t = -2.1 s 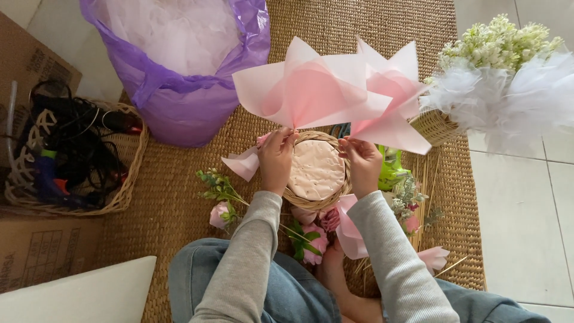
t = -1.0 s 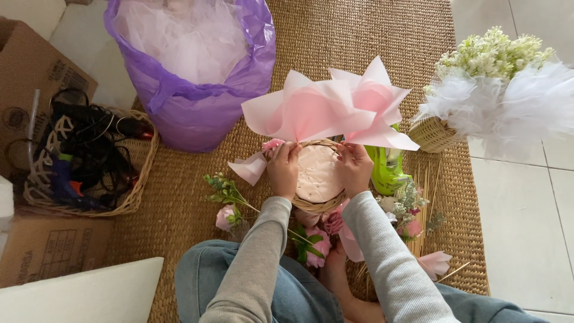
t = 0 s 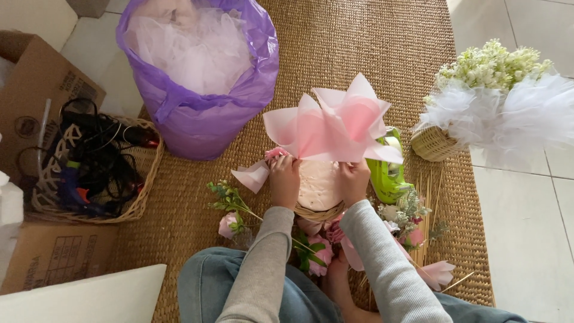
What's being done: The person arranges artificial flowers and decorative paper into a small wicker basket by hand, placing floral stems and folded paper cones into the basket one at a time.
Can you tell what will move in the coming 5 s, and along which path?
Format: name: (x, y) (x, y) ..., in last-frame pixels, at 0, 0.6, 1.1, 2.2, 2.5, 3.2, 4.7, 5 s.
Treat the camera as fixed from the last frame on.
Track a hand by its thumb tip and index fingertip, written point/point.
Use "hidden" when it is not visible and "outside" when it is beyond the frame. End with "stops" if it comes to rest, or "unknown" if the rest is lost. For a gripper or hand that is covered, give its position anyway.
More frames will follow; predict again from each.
pink folded paper cone: (303, 133) (278, 140) (310, 143) (302, 130) (289, 137) (302, 127) (272, 119) (275, 118)
pink folded paper cone: (357, 121) (357, 137) (372, 141) (372, 140) (361, 137) (371, 131) stops
left hand: (302, 160)/(295, 165) (305, 154)/(293, 150) (305, 168)/(299, 161) (301, 170)/(296, 168) (299, 175)/(279, 159) (299, 166)/(292, 169) (283, 149)/(274, 142) (286, 149)/(274, 141)
right hand: (340, 158)/(342, 158) (333, 164)/(335, 164) (336, 166)/(341, 164) (334, 166)/(338, 162) (333, 166)/(337, 164) (290, 187)/(299, 171) stops

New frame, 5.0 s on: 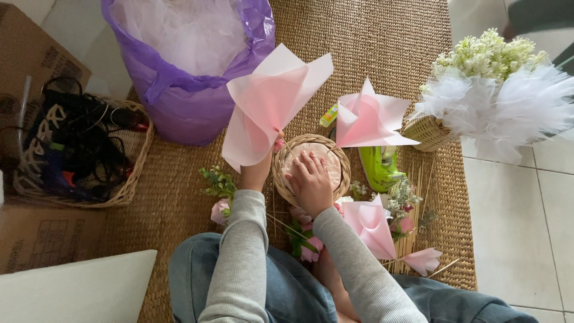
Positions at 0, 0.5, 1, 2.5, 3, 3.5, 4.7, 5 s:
pink folded paper cone: (272, 105) (269, 125) (289, 126) (272, 111) (266, 111) (274, 112) (246, 149) (255, 147)
thin wooden skewer: hidden hidden hidden hidden hidden hidden (290, 156) (305, 167)
left hand: (283, 138)/(271, 129) (281, 152)/(273, 142) (288, 158)/(282, 150) (293, 151)/(282, 140) (291, 149)/(289, 147) (293, 154)/(286, 142) (286, 158)/(287, 158) (288, 154)/(277, 154)
right hand: (285, 175)/(294, 160) (285, 175)/(293, 160) (285, 176)/(292, 161) (287, 176)/(295, 160) (288, 175)/(296, 160) (288, 175)/(296, 160) (295, 158)/(298, 150) (292, 157)/(296, 154)

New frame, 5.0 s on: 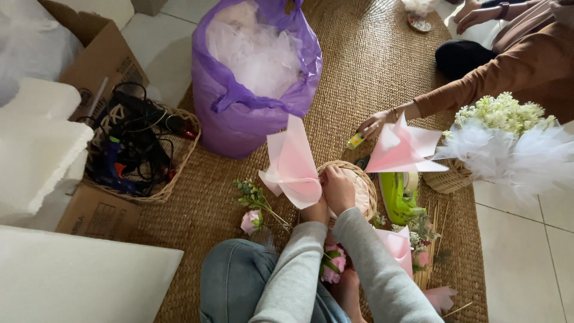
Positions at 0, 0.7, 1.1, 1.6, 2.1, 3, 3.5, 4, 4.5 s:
pink folded paper cone: (291, 164) (282, 152) (349, 201) (444, 227) (473, 224) (455, 223) (403, 186) (421, 179) (409, 185)
thin wooden skewer: (338, 187) (403, 226) (420, 291) outside (503, 271) (434, 320) (406, 293) (415, 295) (414, 292)
left hand: (322, 175)/(310, 174) (336, 185)/(336, 183) (389, 265)/(392, 259) (434, 306)/(435, 306) (434, 304)/(437, 305) (423, 290)/(427, 286) (402, 267)/(410, 266) (409, 274)/(412, 266) (411, 273)/(414, 269)
right hand: (322, 178)/(326, 176) (407, 235)/(393, 226) (427, 311)/(421, 294) outside (499, 274)/(536, 236) (454, 287)/(444, 278) (404, 321)/outside outside (409, 321)/(408, 317)

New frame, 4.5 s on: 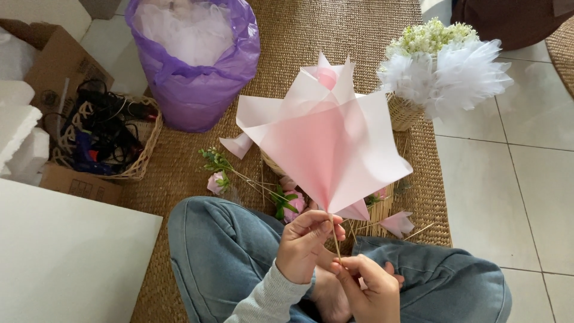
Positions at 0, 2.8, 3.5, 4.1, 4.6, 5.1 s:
pink folded paper cone: (323, 144) (348, 134) (320, 130) (322, 130) (325, 129) (329, 126)
thin wooden skewer: (336, 240) (336, 215) (316, 197) (320, 203) (323, 200) (323, 197)
left hand: (330, 224)/(333, 220) (338, 215)/(335, 202) (317, 200)/(313, 188) (320, 196)/(317, 186) (323, 195)/(321, 185) (324, 194)/(321, 183)
right hand: (336, 267)/(336, 264) (332, 245)/(334, 248) (400, 157)/(404, 157) (387, 150)/(384, 158) (395, 154)/(393, 156) (385, 163)/(387, 167)

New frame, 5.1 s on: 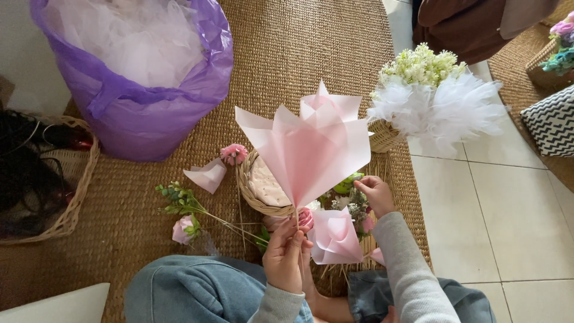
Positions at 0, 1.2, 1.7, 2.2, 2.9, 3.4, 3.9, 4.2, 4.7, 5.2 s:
pink folded paper cone: (302, 153) (336, 158) (345, 163) (344, 160) (356, 166) (363, 180) (354, 176) (347, 169) (353, 166) (339, 171)
thin wooden skewer: (299, 235) (308, 234) (307, 237) (312, 234) (315, 233) (316, 232) (318, 232) (320, 235) (320, 234) (324, 237)
left hand: (300, 233)/(295, 218) (307, 239)/(308, 228) (308, 243)/(304, 236) (308, 242)/(310, 235) (317, 241)/(314, 232) (315, 237)/(318, 234) (315, 240)/(319, 236) (317, 241)/(320, 236) (316, 242)/(319, 235) (320, 245)/(322, 238)
right hand: (354, 182)/(357, 187) (314, 235)/(320, 211) (312, 233)/(323, 215) (316, 233)/(321, 225) (317, 229)/(319, 236) (318, 235)/(316, 231) (325, 238)/(322, 231) (322, 234)/(330, 241) (322, 232)/(324, 230) (326, 236)/(326, 235)

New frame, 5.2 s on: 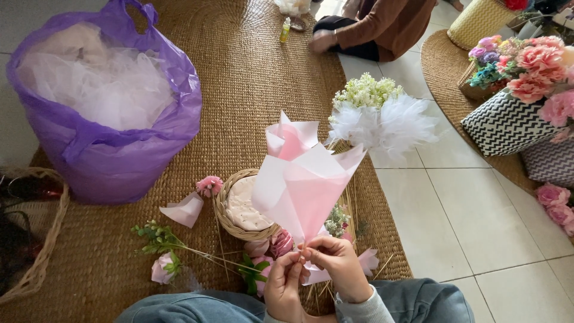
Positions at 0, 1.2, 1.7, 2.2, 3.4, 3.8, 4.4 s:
pink folded paper cone: (307, 190) (352, 195) (355, 193) (347, 193) (316, 202) (312, 198) (306, 197)
thin wooden skewer: (300, 254) (304, 259) (311, 254) (309, 256) stops
left hand: (298, 262)/(299, 255) (300, 267)/(301, 264) (312, 265)/(308, 257) (307, 261)/(306, 260) (315, 257)/(311, 257) (309, 255)/(306, 250) (303, 256)/(304, 240)
right hand: (302, 252)/(303, 251) (305, 258)/(306, 257) (309, 251)/(310, 256) (314, 250)/(311, 246) (311, 261)/(314, 261) (308, 268)/(311, 265) (305, 261)/(313, 262)

